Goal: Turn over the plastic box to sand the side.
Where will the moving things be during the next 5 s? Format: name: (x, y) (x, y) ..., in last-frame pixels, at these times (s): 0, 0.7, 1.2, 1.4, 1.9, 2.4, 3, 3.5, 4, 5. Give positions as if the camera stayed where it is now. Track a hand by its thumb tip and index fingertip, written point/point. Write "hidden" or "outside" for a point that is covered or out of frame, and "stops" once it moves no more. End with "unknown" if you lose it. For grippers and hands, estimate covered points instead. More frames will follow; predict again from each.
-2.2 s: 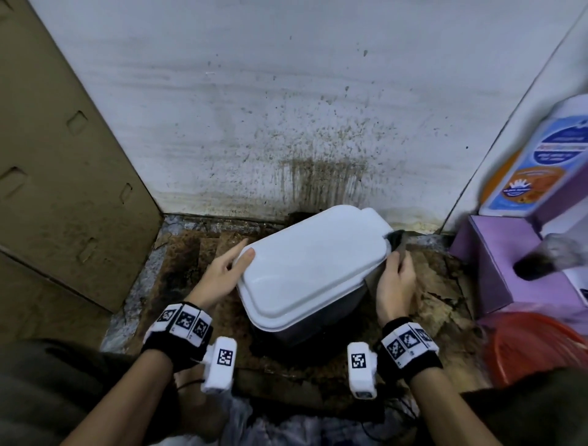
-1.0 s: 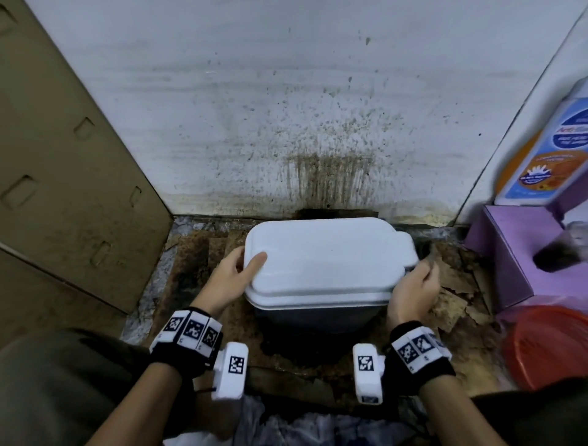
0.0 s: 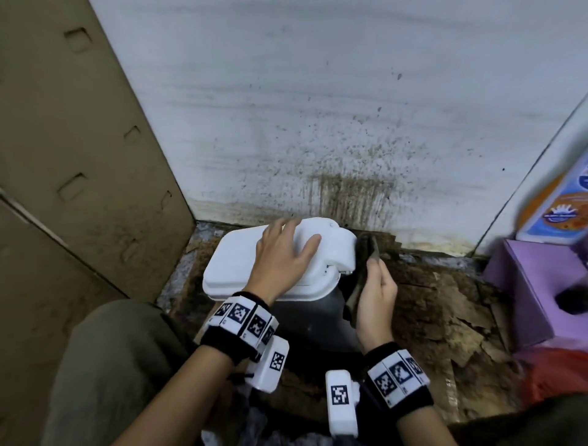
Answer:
grey plastic box with white lid: (289, 280) (269, 279) (274, 275) (273, 274) stops
dark folded sandpaper: (364, 260) (337, 258) (302, 239) (299, 241) (341, 282) (286, 253) (345, 287) (322, 263) (295, 253) (290, 235)
left hand: (316, 234)/(301, 219) (284, 222)/(261, 217) (274, 219)/(263, 211) (270, 220)/(261, 210) (268, 216)/(260, 209) stops
right hand: (372, 261)/(356, 253) (349, 253)/(337, 245) (299, 251)/(304, 232) (297, 257)/(304, 234) (341, 293)/(348, 278) (287, 259)/(296, 236) (346, 298)/(353, 283) (324, 276)/(330, 258) (301, 266)/(306, 243) (292, 248)/(299, 227)

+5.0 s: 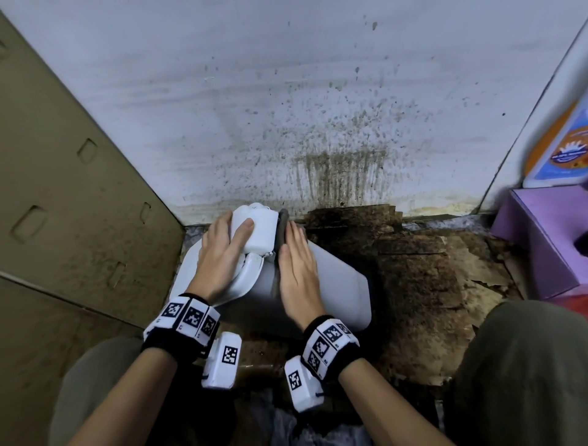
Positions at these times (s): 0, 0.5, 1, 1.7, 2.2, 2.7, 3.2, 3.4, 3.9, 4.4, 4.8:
dark folded sandpaper: (281, 235) (328, 256) (340, 262) (324, 265) (353, 282) (295, 244) (322, 262) (349, 275) (302, 254) (291, 245) (347, 268)
right hand: (286, 249)/(290, 223) (333, 265)/(333, 248) (342, 274)/(346, 255) (332, 283)/(334, 258) (357, 297)/(363, 279) (297, 265)/(306, 238) (330, 277)/(332, 253) (351, 288)/(357, 269) (306, 272)/(312, 245) (297, 254)/(301, 229) (350, 275)/(355, 261)

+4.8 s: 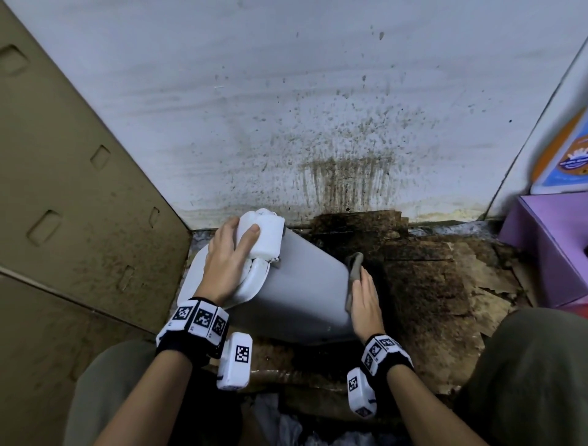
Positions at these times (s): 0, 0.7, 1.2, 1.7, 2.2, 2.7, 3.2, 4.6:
dark folded sandpaper: (354, 274) (286, 244) (318, 263) (359, 278) (306, 250) (308, 260) (357, 281) (357, 279)
right hand: (357, 281)/(361, 267) (287, 263)/(295, 234) (325, 279)/(327, 253) (359, 287)/(368, 274) (307, 263)/(316, 240) (318, 275)/(319, 250) (359, 294)/(365, 276) (361, 289)/(365, 273)

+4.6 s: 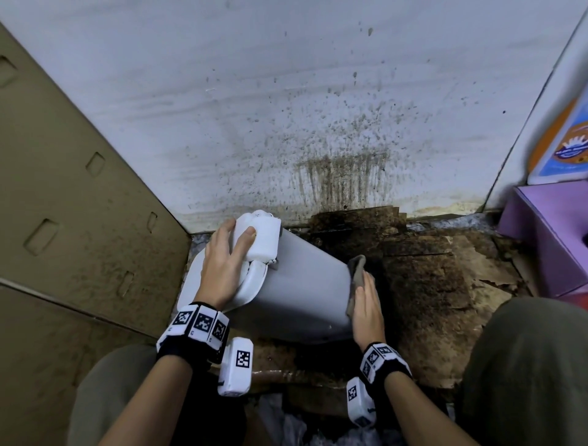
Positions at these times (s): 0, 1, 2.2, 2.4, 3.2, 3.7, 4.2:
grey plastic box with white lid: (272, 283) (271, 283) (269, 284) (270, 283) (273, 284) (272, 287) (291, 287)
dark folded sandpaper: (356, 276) (281, 248) (352, 278) (346, 275) (314, 249) (306, 222) (357, 225)
left hand: (246, 230)/(239, 218) (240, 228)/(237, 220) (243, 227)/(237, 218) (242, 226)/(238, 218) (251, 227)/(244, 217) (276, 229)/(267, 219) (277, 235)/(274, 222)
right hand: (360, 286)/(363, 270) (283, 270)/(288, 239) (354, 291)/(361, 272) (346, 287)/(354, 269) (319, 261)/(317, 245) (314, 226)/(310, 206) (359, 228)/(360, 207)

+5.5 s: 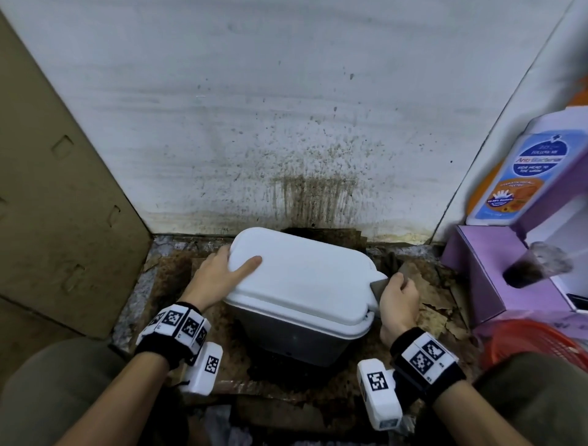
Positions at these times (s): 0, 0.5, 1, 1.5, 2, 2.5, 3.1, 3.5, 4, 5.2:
grey plastic box with white lid: (301, 294) (299, 293) (295, 291) (292, 290) (299, 285) (298, 288) (308, 286) (304, 294) (288, 296) (252, 298)
dark folded sandpaper: (380, 288) (373, 285) (358, 258) (356, 261) (355, 288) (344, 272) (350, 291) (344, 294) (332, 294) (262, 289)
left hand: (259, 256)/(235, 251) (254, 253)/(232, 251) (254, 274)/(245, 297) (260, 271)/(259, 272) (266, 257)/(257, 273) (285, 276)/(272, 289) (286, 262)/(281, 267) (282, 269)/(277, 274) (296, 282)/(279, 250) (241, 286)/(226, 262)
right hand: (402, 275)/(392, 277) (391, 272)/(385, 271) (360, 244)/(350, 245) (358, 247)/(348, 253) (368, 273)/(360, 268) (344, 258)/(337, 261) (357, 280)/(355, 271) (350, 283)/(352, 272) (339, 286)/(331, 273) (263, 304)/(268, 282)

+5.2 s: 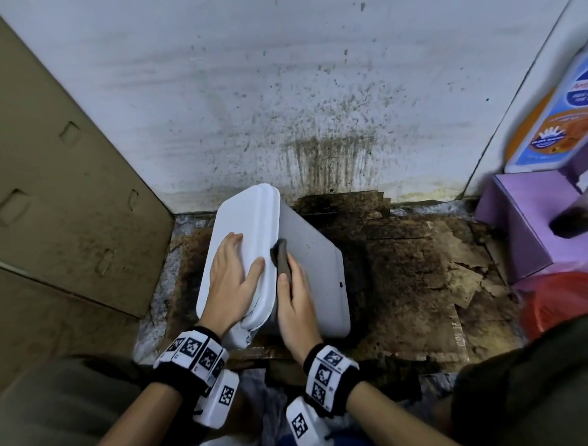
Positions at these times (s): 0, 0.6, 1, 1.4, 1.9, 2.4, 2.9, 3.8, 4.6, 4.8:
dark folded sandpaper: (280, 258) (295, 274) (324, 283) (278, 267) (332, 295) (291, 270) (316, 287) (282, 262) (322, 253) (323, 255)
left hand: (258, 257)/(242, 235) (245, 257)/(230, 235) (243, 258)/(226, 236) (246, 259)/(230, 236) (246, 259)/(233, 236) (249, 259)/(233, 234) (252, 259)/(237, 235) (256, 257)/(240, 234) (244, 259)/(233, 235) (243, 259)/(233, 235)
right hand: (283, 274)/(286, 252) (298, 290)/(305, 266) (323, 294)/(331, 277) (278, 284)/(286, 258) (333, 299)/(341, 288) (292, 281)/(299, 260) (319, 299)/(325, 278) (284, 280)/(288, 251) (320, 256)/(328, 246) (322, 256)/(331, 247)

